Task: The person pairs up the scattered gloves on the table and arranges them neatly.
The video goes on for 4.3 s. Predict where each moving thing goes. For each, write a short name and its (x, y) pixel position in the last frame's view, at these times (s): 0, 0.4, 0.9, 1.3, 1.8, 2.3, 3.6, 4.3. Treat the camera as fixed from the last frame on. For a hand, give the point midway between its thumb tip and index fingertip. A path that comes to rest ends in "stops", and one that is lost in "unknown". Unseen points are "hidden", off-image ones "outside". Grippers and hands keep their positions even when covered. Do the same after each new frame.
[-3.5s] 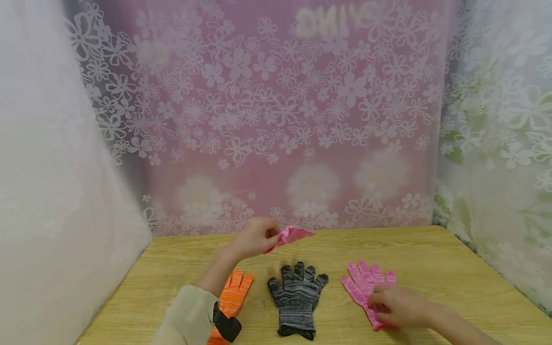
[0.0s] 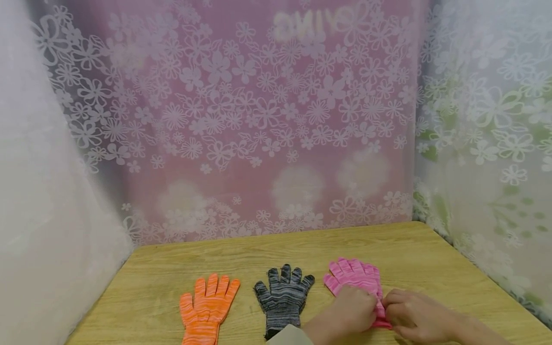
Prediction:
left hand: (378, 310) (367, 319) (375, 322) (375, 325) stops
right hand: (393, 324) (392, 323) (396, 323) (394, 319) (384, 287) (374, 277) (381, 279) (382, 301)

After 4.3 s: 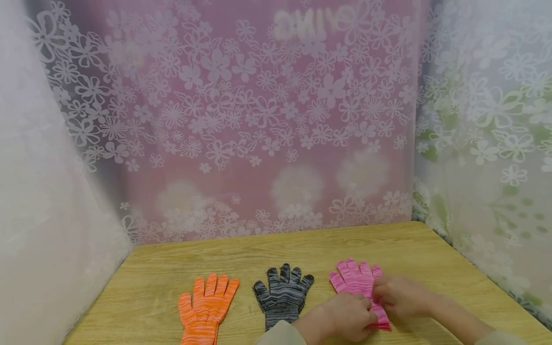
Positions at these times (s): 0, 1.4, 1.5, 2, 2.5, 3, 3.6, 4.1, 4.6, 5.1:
right hand: (382, 301) (379, 306) (380, 302) (373, 270) (363, 265) (364, 263) (362, 263) (350, 264) (353, 264) (356, 264)

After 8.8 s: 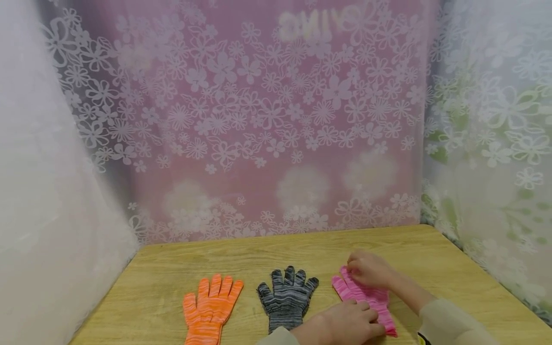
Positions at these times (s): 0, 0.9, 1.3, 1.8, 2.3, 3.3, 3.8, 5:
right hand: (355, 273) (359, 282) (351, 288) (348, 285) (349, 283) (345, 286) (357, 289) (380, 294)

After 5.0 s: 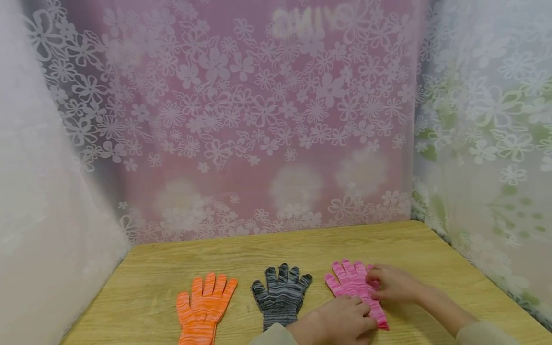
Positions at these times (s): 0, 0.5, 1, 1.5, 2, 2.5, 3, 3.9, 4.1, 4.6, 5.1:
right hand: (372, 289) (377, 275) (374, 266) (374, 265) (375, 273) (376, 277) (365, 264) (360, 261) (359, 261) (361, 270) (362, 268)

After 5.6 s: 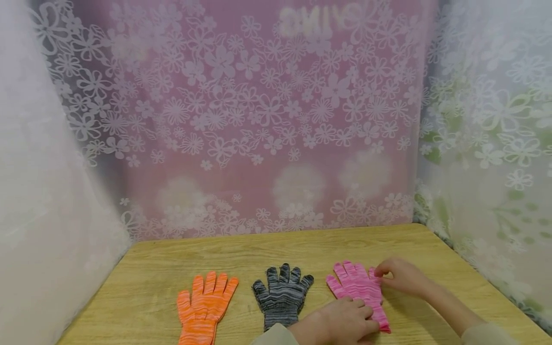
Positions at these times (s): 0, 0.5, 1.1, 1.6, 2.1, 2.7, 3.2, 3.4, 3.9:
left hand: (380, 337) (378, 338) (382, 335) (385, 336) (379, 336) (373, 337) (373, 337) (372, 335) (368, 327)
right hand: (380, 279) (386, 307) (381, 313) (380, 315) (383, 319) (389, 323) (389, 324) (388, 325) (382, 307)

